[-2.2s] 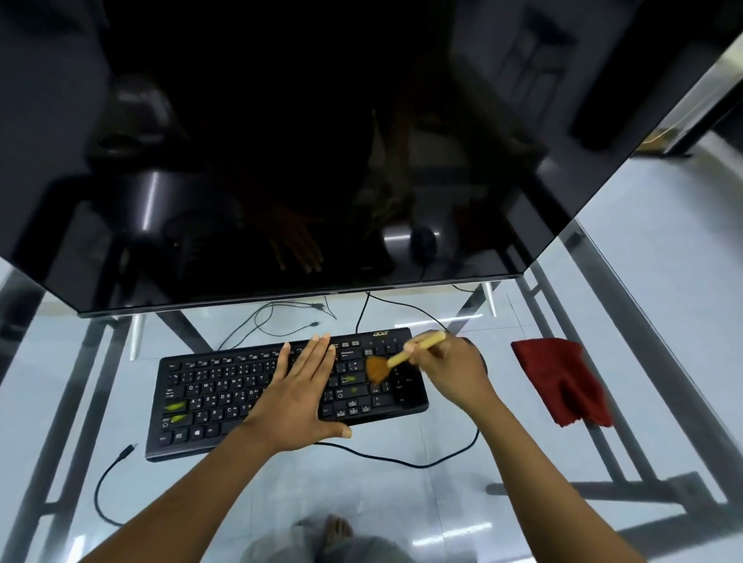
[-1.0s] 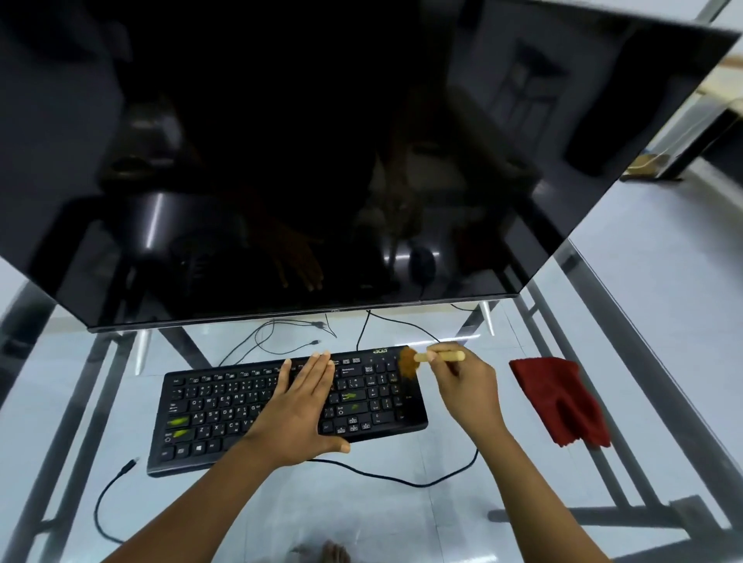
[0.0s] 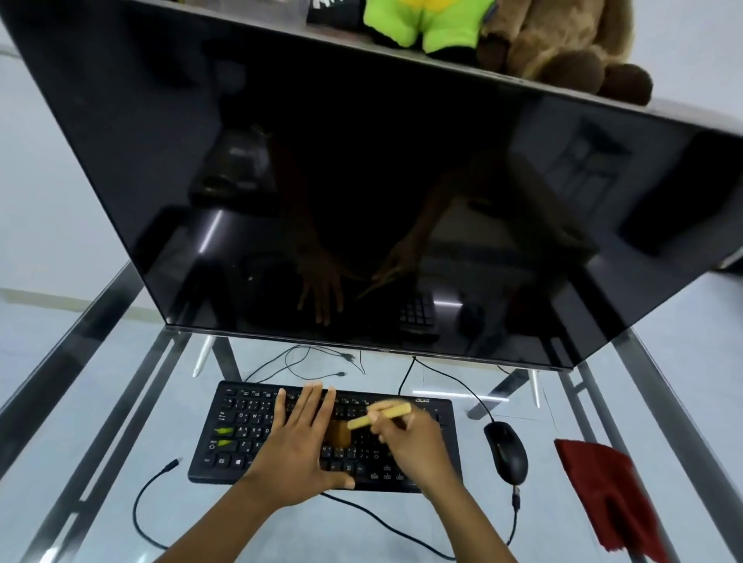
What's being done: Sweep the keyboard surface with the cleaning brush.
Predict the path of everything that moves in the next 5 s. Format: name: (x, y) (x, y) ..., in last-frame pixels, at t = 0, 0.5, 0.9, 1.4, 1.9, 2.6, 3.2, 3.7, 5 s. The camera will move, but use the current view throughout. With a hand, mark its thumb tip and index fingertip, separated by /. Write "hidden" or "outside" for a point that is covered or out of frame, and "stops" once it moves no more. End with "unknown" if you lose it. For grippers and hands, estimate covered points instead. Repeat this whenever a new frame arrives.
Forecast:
yellow-handled cleaning brush: (370, 419) (340, 409) (342, 393) (315, 404) (275, 387) (270, 374) (279, 441) (258, 454) (358, 386)
left hand: (358, 481)/(329, 383) (276, 457)/(228, 385) (257, 479)/(211, 400) (256, 479)/(210, 407) (254, 476)/(211, 407) (252, 478)/(208, 408) (257, 486)/(208, 399) (256, 483)/(208, 399) (256, 483)/(213, 403)
right hand: (374, 413)/(367, 413) (351, 400)/(344, 399) (346, 388)/(342, 387) (318, 399)/(313, 395) (283, 382)/(277, 376) (265, 379)/(262, 366) (280, 449)/(265, 437) (257, 456)/(245, 450) (360, 383)/(355, 383)

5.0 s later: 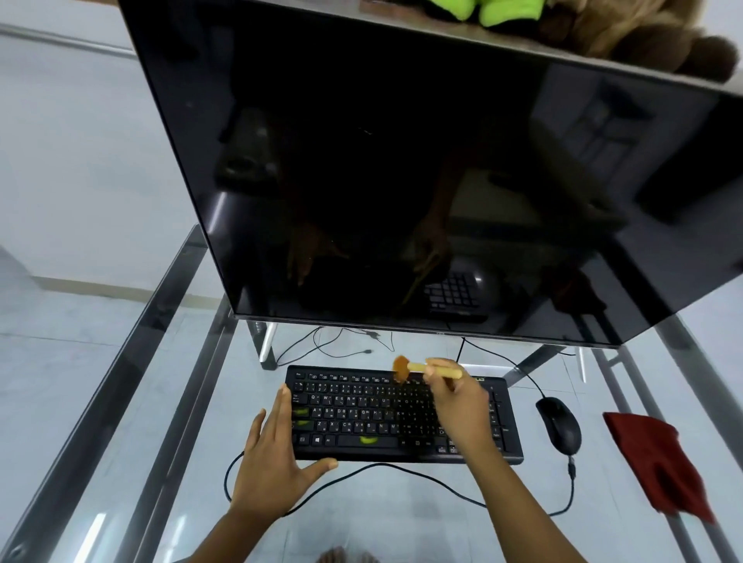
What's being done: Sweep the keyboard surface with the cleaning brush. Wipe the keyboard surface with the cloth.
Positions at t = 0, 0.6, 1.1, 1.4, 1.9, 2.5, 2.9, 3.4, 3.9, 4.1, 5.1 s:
yellow-handled cleaning brush: (427, 369) (435, 390) (472, 395) (476, 368) (518, 382) (535, 405) (540, 434) (515, 395) (507, 392) (555, 391) (610, 454)
left hand: (339, 459)/(289, 387) (391, 459)/(360, 389) (400, 462)/(370, 400) (403, 455)/(372, 398) (438, 440)/(423, 373) (452, 448)/(434, 374) (448, 449)/(430, 379) (444, 451)/(422, 392) (445, 453)/(422, 396) (452, 452)/(428, 391) (629, 437)/(590, 387)
right hand: (429, 366)/(424, 366) (443, 389)/(437, 388) (475, 391)/(471, 394) (477, 367)/(472, 366) (520, 381)/(516, 381) (547, 406)/(538, 405) (552, 431)/(546, 430) (524, 390)/(521, 390) (519, 391)/(513, 391) (556, 400)/(553, 392) (633, 443)/(638, 427)

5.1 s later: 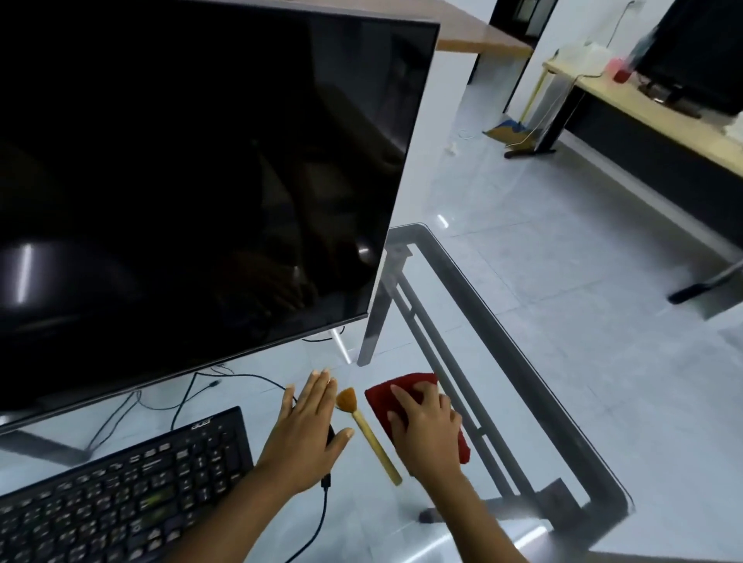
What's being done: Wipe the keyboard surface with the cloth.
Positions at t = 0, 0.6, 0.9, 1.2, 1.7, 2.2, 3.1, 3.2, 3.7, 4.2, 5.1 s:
red cloth: (416, 412) (351, 393) (164, 471) (156, 495) (143, 485) (125, 540) (216, 459) (163, 494) (212, 500) (153, 511) (189, 466)
left hand: (353, 427)/(334, 375) (228, 468)/(202, 416) (131, 555)/(78, 464) outside/(47, 483) outside/(63, 509) outside/(32, 485) outside/(35, 482) outside/(38, 482) outside/(37, 479) outside/(44, 484) outside/(35, 482)
right hand: (391, 414)/(397, 393) (341, 387)/(343, 376) (147, 471)/(178, 447) (142, 473)/(173, 463) (138, 466)/(139, 441) (112, 520)/(132, 481) (213, 444)/(199, 418) (160, 492)/(135, 467) (201, 490)/(205, 464) (148, 521)/(121, 491) (203, 430)/(200, 408)

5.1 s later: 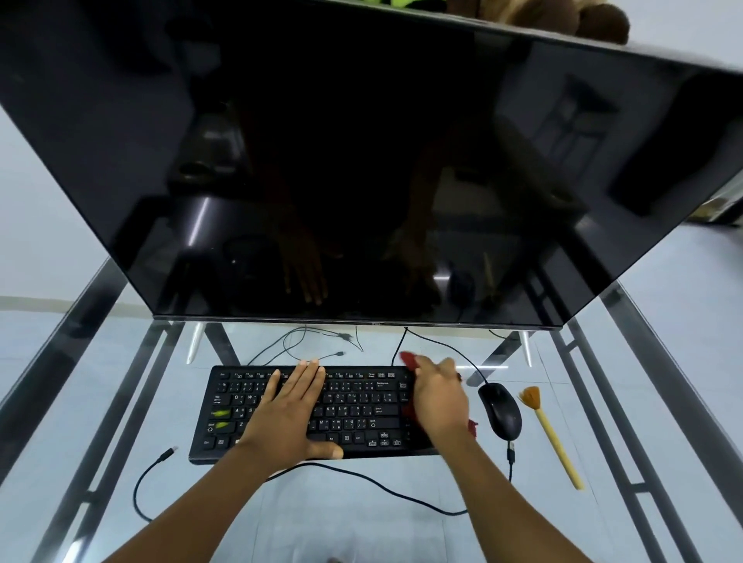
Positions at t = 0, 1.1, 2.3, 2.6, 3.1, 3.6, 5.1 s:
red cloth: (416, 395) (421, 435) (412, 386) (399, 395) (326, 422) (354, 413) (238, 426)
left hand: (345, 452)/(322, 362) (345, 451)/(320, 362) (351, 446)/(324, 360) (298, 443)/(270, 349) (263, 446)/(226, 358) (243, 459)/(222, 361) (240, 456)/(214, 366)
right hand: (427, 372)/(421, 355) (408, 445)/(405, 430) (413, 370)/(403, 351) (399, 367)/(397, 350) (308, 432)/(295, 412) (345, 384)/(340, 366) (219, 438)/(201, 426)

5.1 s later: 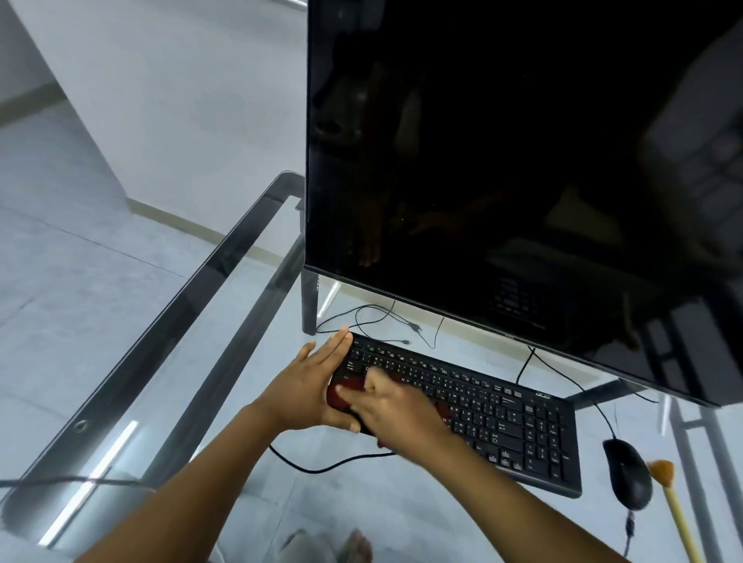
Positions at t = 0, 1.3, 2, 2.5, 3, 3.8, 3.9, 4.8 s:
red cloth: (369, 397) (382, 377) (397, 380) (370, 400) (387, 419) (445, 449) (447, 451) (405, 379)
left hand: (365, 425)/(349, 330) (367, 428)/(351, 328) (367, 426)/(352, 327) (354, 439)/(351, 329) (354, 439)/(351, 331) (355, 435)/(351, 330) (355, 436)/(350, 330) (371, 422)/(348, 330)
right hand: (352, 402)/(335, 385) (368, 344)/(362, 332) (381, 351)/(375, 331) (346, 385)/(335, 375) (360, 433)/(347, 418) (427, 435)/(414, 415) (434, 446)/(422, 429) (401, 343)/(400, 328)

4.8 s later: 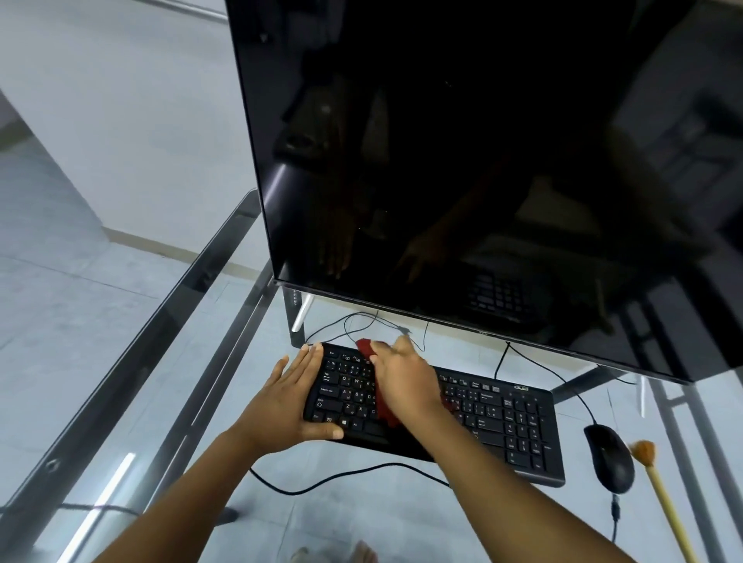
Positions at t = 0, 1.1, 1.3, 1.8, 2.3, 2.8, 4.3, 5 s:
red cloth: (382, 385) (413, 435) (452, 410) (430, 418) (525, 418) (523, 427) (554, 470) (515, 436)
left hand: (348, 432)/(321, 341) (383, 390)/(379, 351) (385, 400)/(380, 363) (389, 406)/(377, 366) (447, 428)/(436, 383) (444, 429)/(436, 383) (457, 457)/(441, 381) (455, 457)/(440, 383)
right hand: (374, 350)/(374, 334) (404, 425)/(405, 395) (456, 385)/(462, 363) (412, 406)/(405, 379) (536, 392)/(532, 373) (533, 399)/(527, 380) (555, 453)/(561, 437) (520, 410)/(519, 387)

